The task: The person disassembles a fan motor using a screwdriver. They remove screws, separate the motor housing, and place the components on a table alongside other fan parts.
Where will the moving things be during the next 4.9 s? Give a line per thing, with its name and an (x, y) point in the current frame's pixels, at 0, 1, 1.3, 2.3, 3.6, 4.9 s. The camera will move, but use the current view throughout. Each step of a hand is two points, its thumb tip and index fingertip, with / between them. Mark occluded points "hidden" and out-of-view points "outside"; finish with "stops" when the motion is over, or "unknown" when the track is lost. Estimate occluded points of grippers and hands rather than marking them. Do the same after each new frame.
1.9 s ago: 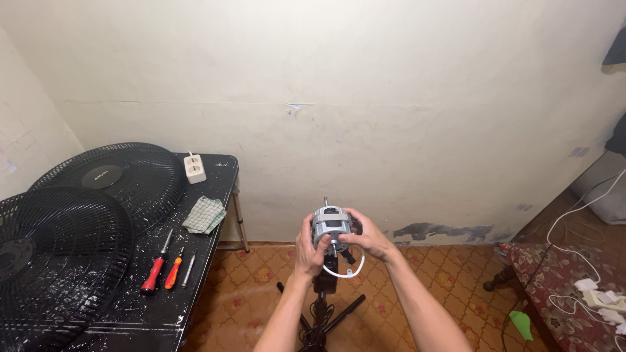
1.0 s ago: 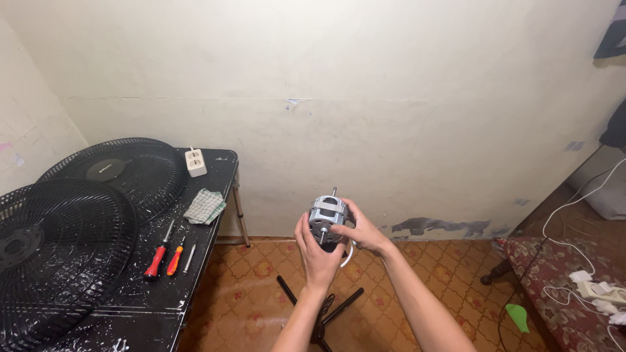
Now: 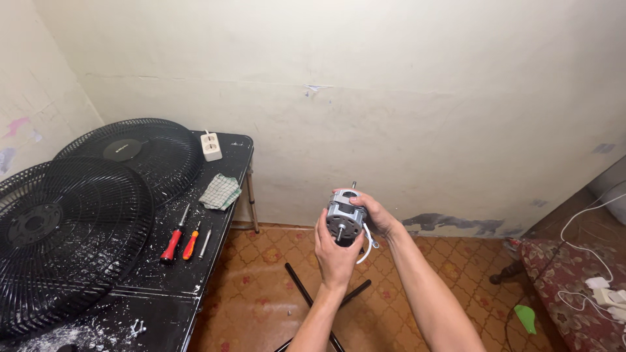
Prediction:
silver motor end cover: (342, 224) (332, 211) (328, 212) (301, 212) (305, 208) (365, 238)
left hand: (362, 232)/(323, 209) (343, 229)/(331, 188) (336, 230)/(324, 191) (295, 221)/(295, 199) (275, 206)/(309, 190) (318, 220)/(349, 203)
right hand: (353, 200)/(334, 194) (352, 195)/(351, 185) (352, 195)/(350, 187) (356, 195)/(351, 191) (359, 229)/(357, 217) (380, 267)/(379, 249)

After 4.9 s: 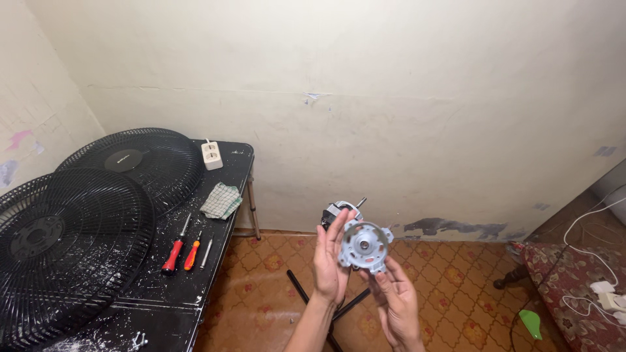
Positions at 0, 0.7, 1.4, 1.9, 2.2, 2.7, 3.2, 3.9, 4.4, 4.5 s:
silver motor end cover: (365, 245) (350, 250) (352, 250) (370, 229) (357, 231) (348, 236) (328, 235) (244, 260) (172, 308) (167, 316)
left hand: (317, 228)/(348, 210) (312, 226)/(358, 208) (313, 227)/(357, 210) (328, 231)/(340, 208) (337, 235)/(341, 211) (320, 231)/(333, 209) (303, 238)/(308, 209) (253, 289)/(223, 240) (195, 318)/(134, 301) (188, 325)/(125, 311)
right hand: (380, 274)/(380, 255) (345, 296)/(346, 281) (353, 300)/(347, 282) (380, 257)/(392, 240) (385, 245)/(379, 232) (370, 256)/(362, 243) (356, 252)/(344, 237) (268, 264)/(254, 256) (213, 294)/(204, 289) (202, 303)/(192, 298)

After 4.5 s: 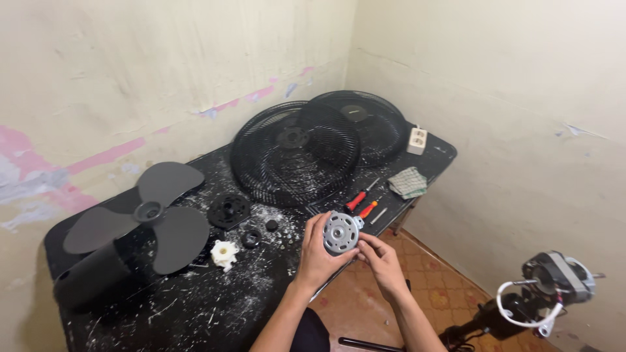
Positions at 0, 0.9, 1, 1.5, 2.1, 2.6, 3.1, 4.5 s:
silver motor end cover: (340, 234) (317, 264) (304, 261) (265, 261) (266, 262) (266, 261) (199, 288) (186, 291)
left hand: (355, 250)/(329, 211) (321, 290)/(301, 251) (310, 288)/(288, 250) (275, 283)/(253, 255) (277, 284)/(253, 256) (274, 283)/(255, 255) (208, 313)/(186, 282) (194, 307)/(164, 282)
right hand: (362, 244)/(354, 236) (338, 264)/(330, 260) (332, 263)/(326, 257) (327, 260)/(323, 254) (328, 262)/(324, 257) (328, 261)/(324, 258) (314, 256)/(310, 253) (281, 268)/(277, 262)

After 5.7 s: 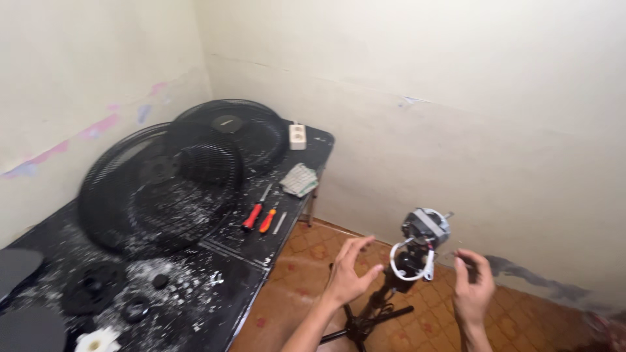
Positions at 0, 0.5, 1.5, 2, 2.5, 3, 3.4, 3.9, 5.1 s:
motor stator with copper coils: (425, 226) (425, 226) (400, 219) (345, 205) (321, 202) (312, 205) stops
black fan stand with motor mount: (403, 274) (405, 269) (390, 262) (331, 252) (308, 246) (301, 254) (302, 260) stops
left hand: (379, 267)/(372, 237) (401, 288)/(404, 242) (400, 275)/(392, 249) (345, 261)/(343, 240) (322, 259)/(317, 224) (241, 269)/(241, 252) (226, 292)/(235, 268) (227, 326)/(213, 303) (185, 345)/(173, 323)
right hand: (458, 262)/(462, 252) (437, 261)/(449, 236) (404, 236)/(410, 211) (346, 219)/(355, 195) (323, 217)/(331, 194) (317, 219)/(321, 196) (318, 221)/(321, 196) (318, 222)/(322, 198) (331, 206)/(319, 194)

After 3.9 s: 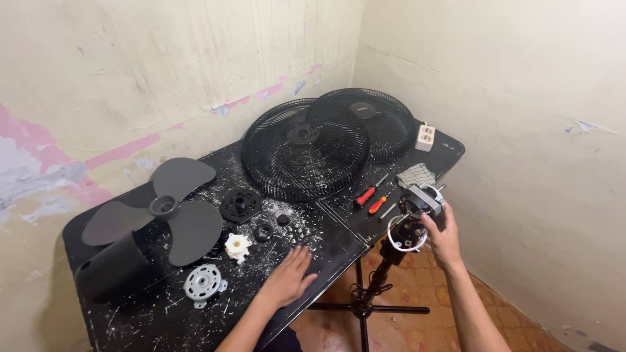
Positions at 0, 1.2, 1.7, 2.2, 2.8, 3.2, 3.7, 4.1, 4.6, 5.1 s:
motor stator with copper coils: (422, 201) (420, 199) (417, 200) (418, 201) (420, 203) (418, 206) (401, 213) (381, 224) (365, 222) (363, 220)
black fan stand with motor mount: (396, 246) (395, 244) (396, 242) (404, 241) (408, 243) (406, 246) (399, 252) (397, 245) (395, 240) (399, 227)
left hand: (315, 274)/(308, 252) (282, 272)/(278, 252) (307, 266)/(301, 243) (440, 223)/(390, 180) (439, 216)/(399, 185) (435, 220)/(400, 188) (418, 228)/(384, 193) (393, 246)/(378, 204) (354, 227)/(367, 208) (340, 206)/(363, 195)
right hand: (424, 216)/(433, 197) (442, 206)/(431, 193) (442, 205)/(431, 183) (444, 195)/(426, 181) (439, 193)/(426, 180) (440, 193)/(425, 182) (440, 194)/(426, 180) (442, 193)/(430, 182) (446, 201)/(445, 190) (393, 235)/(389, 229)

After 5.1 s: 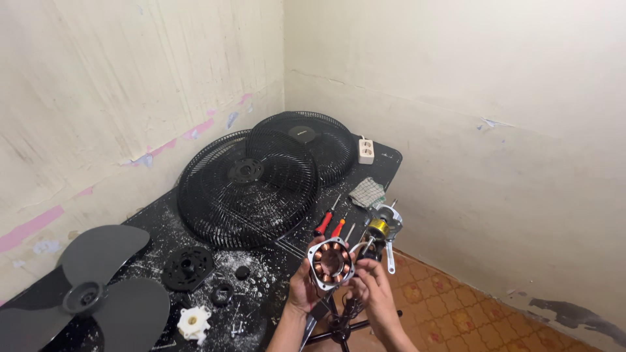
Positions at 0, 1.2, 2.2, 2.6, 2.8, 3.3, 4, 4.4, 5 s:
motor stator with copper coils: (331, 263) (347, 261) (340, 261) (310, 265) (309, 268) (306, 276) (309, 277) (314, 275) (324, 294)
left hand: (305, 257)/(325, 235) (324, 258)/(329, 243) (311, 258)/(321, 240) (295, 263)/(308, 250) (283, 264)/(313, 258) (270, 267)/(312, 246) (276, 272)/(316, 250) (289, 280)/(314, 247) (312, 306)/(320, 267)
right hand: (363, 270)/(357, 263) (381, 271)/(369, 271) (363, 278)/(364, 265) (315, 291)/(320, 275) (319, 303)/(322, 290) (319, 324)/(316, 315) (340, 318)/(340, 309) (324, 316)/(332, 269) (329, 330)/(329, 278)

